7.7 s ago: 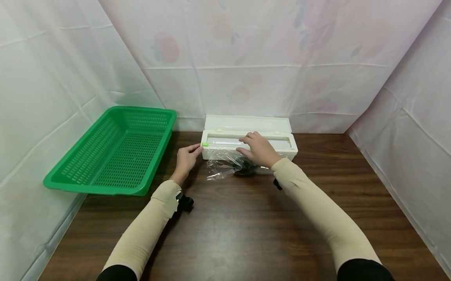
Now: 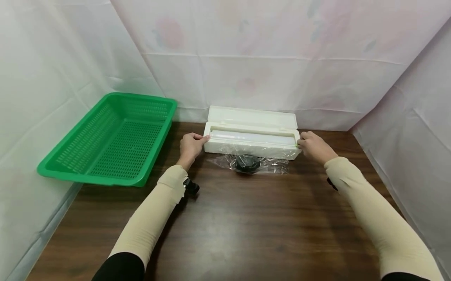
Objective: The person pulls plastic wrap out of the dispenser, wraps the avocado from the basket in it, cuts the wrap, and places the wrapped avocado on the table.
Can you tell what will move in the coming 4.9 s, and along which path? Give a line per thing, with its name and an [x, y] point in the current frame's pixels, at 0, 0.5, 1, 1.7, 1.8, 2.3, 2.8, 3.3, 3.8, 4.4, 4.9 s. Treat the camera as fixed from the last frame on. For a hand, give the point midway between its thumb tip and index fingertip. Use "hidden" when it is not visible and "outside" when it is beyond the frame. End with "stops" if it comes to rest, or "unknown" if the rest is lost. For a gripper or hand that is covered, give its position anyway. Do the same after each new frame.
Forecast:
left hand: [200, 138] [200, 138] [199, 139] [197, 140] [197, 140] [201, 137] [214, 140] [228, 151] [239, 163] stops
right hand: [294, 148] [293, 147] [294, 145] [295, 145] [295, 146] [286, 151] [274, 153] [261, 159] [250, 166] [245, 165] [243, 163]

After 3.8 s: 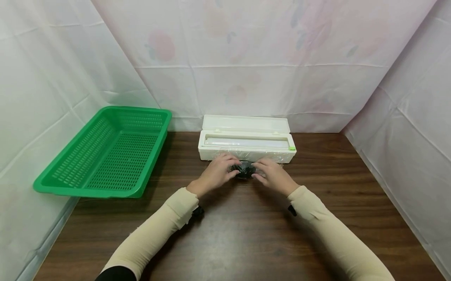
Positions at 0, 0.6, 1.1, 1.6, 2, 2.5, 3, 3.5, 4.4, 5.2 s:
dark green avocado: [244, 169] [244, 169] [243, 168] [243, 168] [243, 173] [243, 186] [244, 193] [243, 187] [242, 178] [243, 178]
clear plastic wrap sheet: [245, 167] [245, 166] [244, 166] [244, 167] [244, 170] [247, 178] [250, 186] [245, 185] [245, 177] [245, 178]
left hand: [235, 168] [234, 167] [234, 167] [235, 167] [234, 174] [235, 187] [234, 193] [235, 184] [229, 173] [222, 173]
right hand: [246, 171] [241, 170] [239, 168] [239, 167] [239, 174] [240, 187] [239, 193] [239, 186] [239, 178] [254, 174]

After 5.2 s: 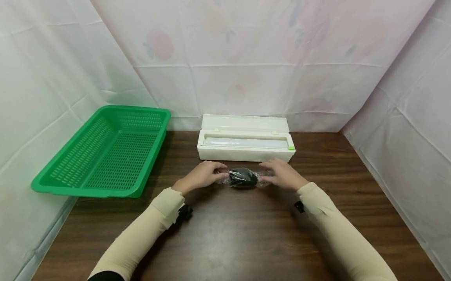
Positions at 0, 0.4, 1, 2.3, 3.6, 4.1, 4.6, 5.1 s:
left hand: [221, 172] [213, 179] [210, 175] [215, 171] [234, 172] stops
right hand: [253, 173] [269, 180] [274, 180] unknown

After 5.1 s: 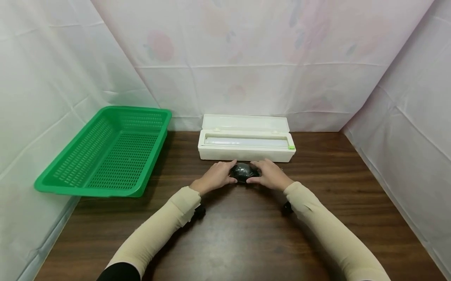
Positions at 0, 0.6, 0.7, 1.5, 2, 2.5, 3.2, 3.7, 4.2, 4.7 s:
dark green avocado: [243, 173] [242, 175] [242, 175] [243, 179] [242, 180] [243, 176] [240, 182] [237, 189] stops
clear plastic wrap sheet: [245, 173] [245, 177] [247, 178] [246, 190] [245, 192] [244, 190] [244, 190] [241, 193] [242, 194] [241, 197]
left hand: [233, 171] [231, 171] [231, 171] [235, 172] [234, 173] [229, 171] [228, 161] [229, 161] [232, 167] [233, 168]
right hand: [242, 173] [239, 173] [238, 173] [244, 179] [240, 179] [239, 176] [235, 180] [231, 185] stops

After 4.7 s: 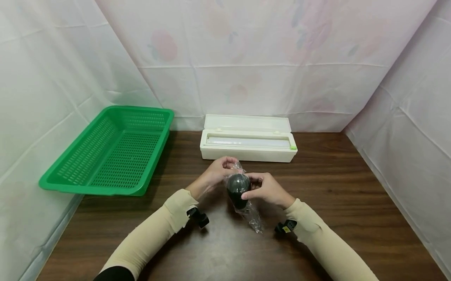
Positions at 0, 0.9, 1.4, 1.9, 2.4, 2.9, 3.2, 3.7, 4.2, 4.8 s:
dark green avocado: [239, 190] [241, 178] [241, 179] [241, 172] [246, 171] stops
clear plastic wrap sheet: [242, 197] [245, 191] [245, 192] [244, 186] [249, 187] [248, 186] [248, 184] stops
left hand: [234, 168] [230, 164] [233, 165] [232, 155] [233, 156] [233, 158] [232, 157] [236, 160] stops
right hand: [234, 187] [238, 176] [238, 170] [238, 165] [243, 162] [244, 162] [245, 163] [243, 159] [247, 154] [247, 152]

